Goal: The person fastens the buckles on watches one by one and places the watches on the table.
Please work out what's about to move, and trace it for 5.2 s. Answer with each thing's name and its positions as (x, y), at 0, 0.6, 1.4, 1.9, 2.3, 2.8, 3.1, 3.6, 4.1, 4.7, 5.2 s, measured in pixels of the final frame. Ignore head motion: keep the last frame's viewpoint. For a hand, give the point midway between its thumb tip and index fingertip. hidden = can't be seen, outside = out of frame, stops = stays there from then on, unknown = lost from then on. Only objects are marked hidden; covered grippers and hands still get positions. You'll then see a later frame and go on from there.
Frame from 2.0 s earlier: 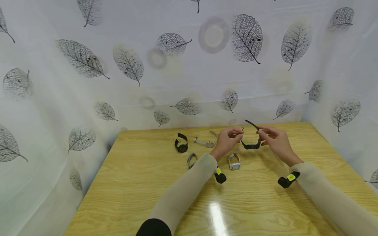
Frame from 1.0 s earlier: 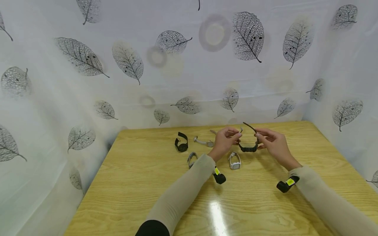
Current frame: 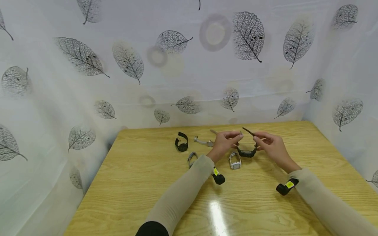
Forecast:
chunky black sports watch: (246, 153) (246, 153) (248, 148) (248, 148) (246, 148) (245, 148) (245, 148) (244, 148) (242, 148) stops

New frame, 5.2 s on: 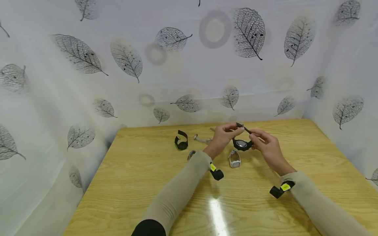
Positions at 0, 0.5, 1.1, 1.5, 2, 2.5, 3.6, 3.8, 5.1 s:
left hand: (243, 127) (244, 133) (245, 134) (244, 132) (245, 135) (246, 133) (245, 134) stops
right hand: (250, 134) (247, 135) (248, 135) (250, 127) (239, 127) (239, 126) (248, 124) (251, 124) (252, 125)

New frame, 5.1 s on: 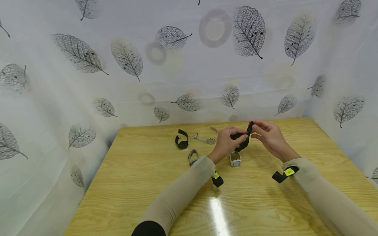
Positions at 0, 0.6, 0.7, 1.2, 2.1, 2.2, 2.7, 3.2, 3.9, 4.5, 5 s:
left hand: (247, 135) (247, 136) (246, 136) (244, 134) (241, 133) (241, 132) (239, 134) (234, 133) stops
right hand: (252, 124) (250, 126) (249, 126) (246, 129) (245, 130) (245, 130) (246, 129) (242, 132) (241, 137) (241, 138) (243, 135)

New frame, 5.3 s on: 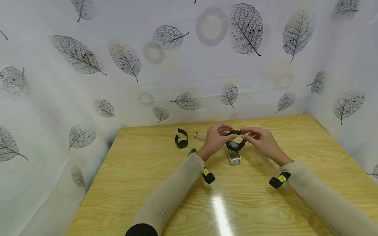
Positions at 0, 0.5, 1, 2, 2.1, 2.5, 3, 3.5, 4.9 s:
chunky black sports watch: (234, 144) (236, 142) (236, 142) (237, 141) (237, 139) (240, 139) (240, 136) (241, 135) (245, 136)
right hand: (242, 133) (243, 130) (244, 130) (244, 127) (245, 124) (247, 124) (247, 124) (248, 129) (250, 131)

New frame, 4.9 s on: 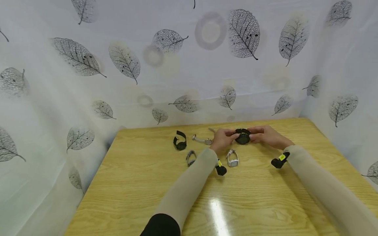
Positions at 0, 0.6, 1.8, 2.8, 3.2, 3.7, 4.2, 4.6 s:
left hand: (238, 133) (237, 134) (225, 130) (206, 130) (201, 130) (200, 133) stops
right hand: (248, 133) (248, 133) (246, 128) (229, 127) (221, 128) (215, 130) (213, 132) (211, 137)

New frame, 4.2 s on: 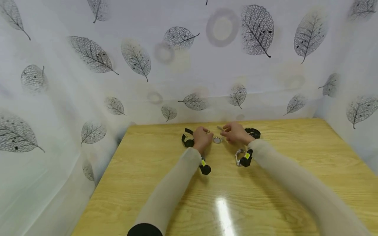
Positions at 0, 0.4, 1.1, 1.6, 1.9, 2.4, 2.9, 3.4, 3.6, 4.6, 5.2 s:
small silver watch with thin pale strap: (217, 140) (216, 139) (216, 138) (215, 139) (215, 137) (222, 132) (224, 136) (222, 142) (222, 144) (223, 146) (228, 142)
left hand: (210, 133) (211, 133) (211, 133) (212, 131) (212, 130) (215, 126) (215, 126) (215, 129) (214, 130) (212, 130) (216, 129)
right hand: (222, 130) (220, 136) (220, 135) (219, 131) (219, 129) (221, 124) (223, 123) (224, 122) (224, 122) (225, 131) (223, 132)

